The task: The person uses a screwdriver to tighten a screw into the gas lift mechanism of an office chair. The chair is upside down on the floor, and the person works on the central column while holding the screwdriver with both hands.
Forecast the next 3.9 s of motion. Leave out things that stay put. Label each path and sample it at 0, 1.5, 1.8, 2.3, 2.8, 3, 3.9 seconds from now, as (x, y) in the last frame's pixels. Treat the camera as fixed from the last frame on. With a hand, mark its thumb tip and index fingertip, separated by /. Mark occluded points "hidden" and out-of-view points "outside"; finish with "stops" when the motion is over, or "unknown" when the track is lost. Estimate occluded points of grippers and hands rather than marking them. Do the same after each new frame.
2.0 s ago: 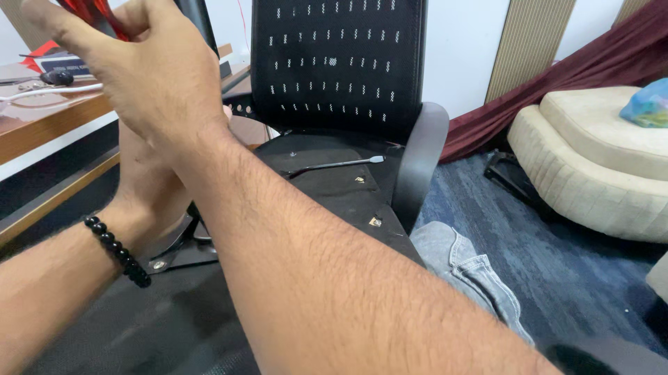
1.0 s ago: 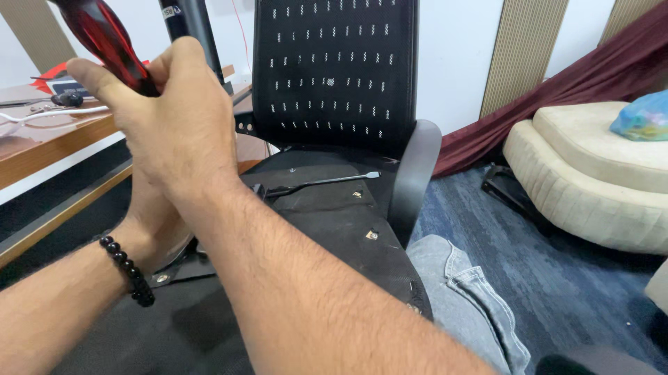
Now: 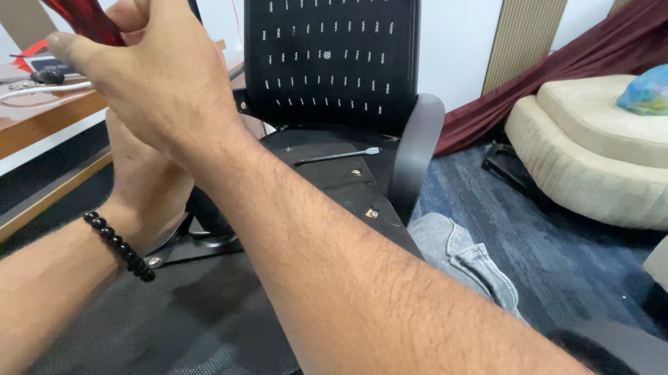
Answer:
red-handled screwdriver: (98, 27) (116, 2) (100, 15) (169, 18) hidden hidden outside
left hand: (222, 125)/(205, 117) (210, 99)/(209, 124) (209, 113)/(202, 131) (215, 139)/(208, 159) (225, 141)/(207, 157) (215, 135)/(206, 144) (169, 102)/(210, 154)
right hand: (63, 50)/(99, 44) (56, 29)/(92, 11) (60, 39)/(92, 64) outside/(143, 70) outside outside outside

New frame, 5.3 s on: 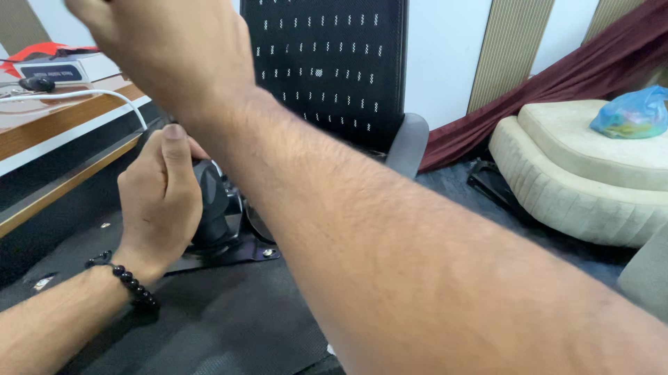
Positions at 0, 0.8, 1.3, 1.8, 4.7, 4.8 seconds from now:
red-handled screwdriver: (167, 115) (169, 110) (170, 107) (156, 109) hidden (57, 24)
right hand: outside/(122, 13) (99, 27)/(103, 42) outside/(153, 28) (101, 1)/outside (47, 20)/(51, 35) (40, 23)/(59, 57)

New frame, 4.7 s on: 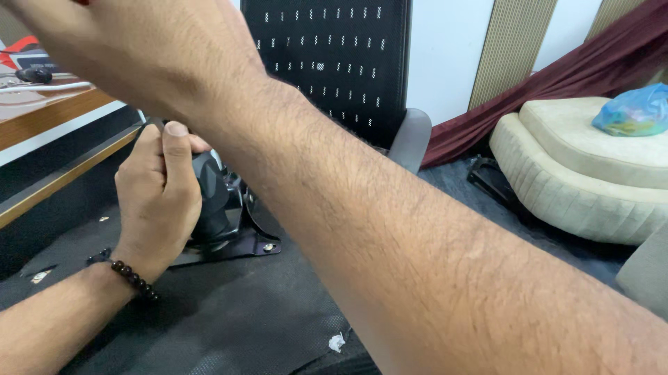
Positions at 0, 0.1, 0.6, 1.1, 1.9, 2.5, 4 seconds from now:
red-handled screwdriver: hidden (54, 9) (69, 5) (83, 1) (134, 0) hidden hidden
left hand: (179, 130)/(198, 154) (175, 130)/(191, 155) (173, 125)/(200, 152) (164, 128)/(202, 161) (176, 125)/(205, 160) (183, 137)/(197, 160) (189, 130)/(208, 150)
right hand: (44, 4)/(48, 21) (37, 8)/(56, 43) outside/(86, 1) outside/(73, 2) outside/(124, 13) outside outside

